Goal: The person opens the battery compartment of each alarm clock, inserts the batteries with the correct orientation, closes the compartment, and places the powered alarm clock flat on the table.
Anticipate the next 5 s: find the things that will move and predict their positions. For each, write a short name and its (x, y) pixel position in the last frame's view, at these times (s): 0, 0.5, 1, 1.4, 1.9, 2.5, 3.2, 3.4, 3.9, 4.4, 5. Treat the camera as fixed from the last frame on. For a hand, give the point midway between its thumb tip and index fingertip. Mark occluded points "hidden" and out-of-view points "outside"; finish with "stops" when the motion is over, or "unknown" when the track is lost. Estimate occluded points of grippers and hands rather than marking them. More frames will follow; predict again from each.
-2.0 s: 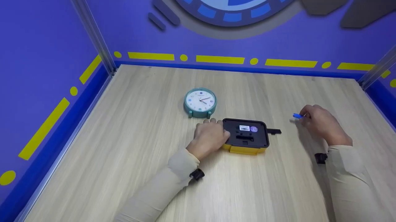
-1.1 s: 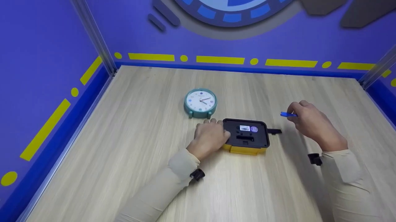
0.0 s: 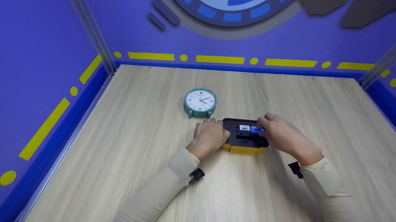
blue battery: (257, 131) (251, 136) (246, 137) stops
right hand: (261, 134) (254, 138) (250, 140) (249, 140) (248, 139) (249, 140) (256, 132) (262, 132) (263, 137) stops

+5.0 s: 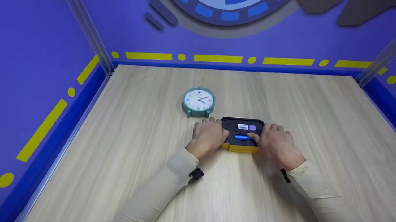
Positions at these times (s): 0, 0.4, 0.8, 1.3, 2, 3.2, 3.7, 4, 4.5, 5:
black battery cover: hidden hidden hidden hidden (271, 129) (269, 128) (269, 127) (269, 127) (270, 124) (262, 126)
right hand: (261, 137) (261, 137) (261, 137) (269, 133) (273, 128) (273, 132) (274, 131) (274, 131) (276, 129) (267, 129)

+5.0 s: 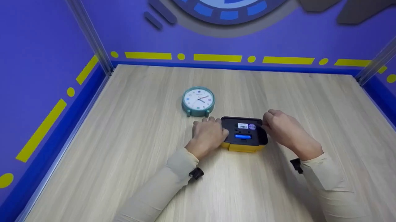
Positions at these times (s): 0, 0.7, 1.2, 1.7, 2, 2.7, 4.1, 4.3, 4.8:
black battery cover: (262, 125) (242, 134) (239, 136) (239, 136) (239, 136) (239, 136) (243, 136) stops
right hand: (267, 128) (247, 139) (246, 139) (244, 139) (244, 138) (248, 138) (260, 137) stops

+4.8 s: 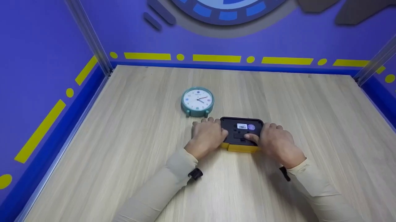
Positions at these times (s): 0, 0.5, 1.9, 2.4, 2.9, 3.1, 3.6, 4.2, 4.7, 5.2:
yellow rectangular alarm clock: (243, 134) (242, 134) (242, 134) (242, 134) (246, 131) (246, 131) (245, 128) (245, 124) (247, 124) (251, 124)
black battery cover: (242, 137) (242, 137) (242, 137) (242, 137) (246, 134) (247, 133) (248, 131) hidden hidden hidden
left hand: (223, 128) (223, 129) (222, 128) (221, 133) (225, 130) (226, 129) (228, 124) (232, 118) (236, 118) (243, 120)
right hand: (259, 138) (260, 138) (266, 134) (266, 133) (266, 132) (267, 132) (258, 128) (256, 131) (256, 124) (260, 122)

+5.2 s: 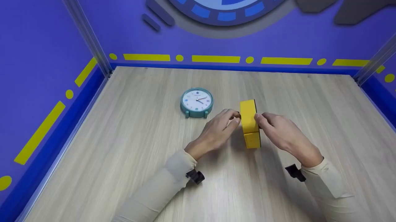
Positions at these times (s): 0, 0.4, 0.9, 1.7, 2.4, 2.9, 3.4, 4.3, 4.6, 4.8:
yellow rectangular alarm clock: (250, 124) (257, 124) (259, 125) (263, 124) (263, 126) (259, 125) (260, 127) (256, 130) stops
left hand: (242, 120) (247, 131) (246, 139) (247, 141) (246, 141) (241, 140) (243, 140) (238, 136) (235, 132) (232, 132)
right hand: (259, 122) (270, 122) (275, 114) (270, 119) (272, 116) (274, 115) (281, 119) (282, 124) stops

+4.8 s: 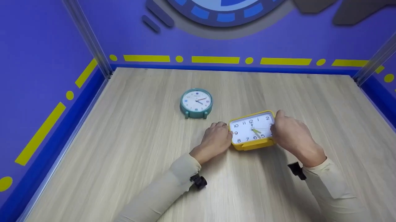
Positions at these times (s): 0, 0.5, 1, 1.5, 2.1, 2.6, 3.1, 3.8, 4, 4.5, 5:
yellow rectangular alarm clock: (252, 130) (250, 132) (247, 132) (242, 134) (242, 134) (241, 134) (242, 131) (245, 121) (246, 117) (248, 111) (249, 106)
left hand: (231, 133) (228, 132) (226, 131) (222, 130) (221, 130) (222, 134) (223, 133) (224, 122) (226, 120) (230, 113) (232, 108)
right hand: (279, 126) (276, 129) (273, 131) (269, 136) (267, 135) (267, 141) (268, 139) (269, 129) (270, 125) (271, 117) (272, 110)

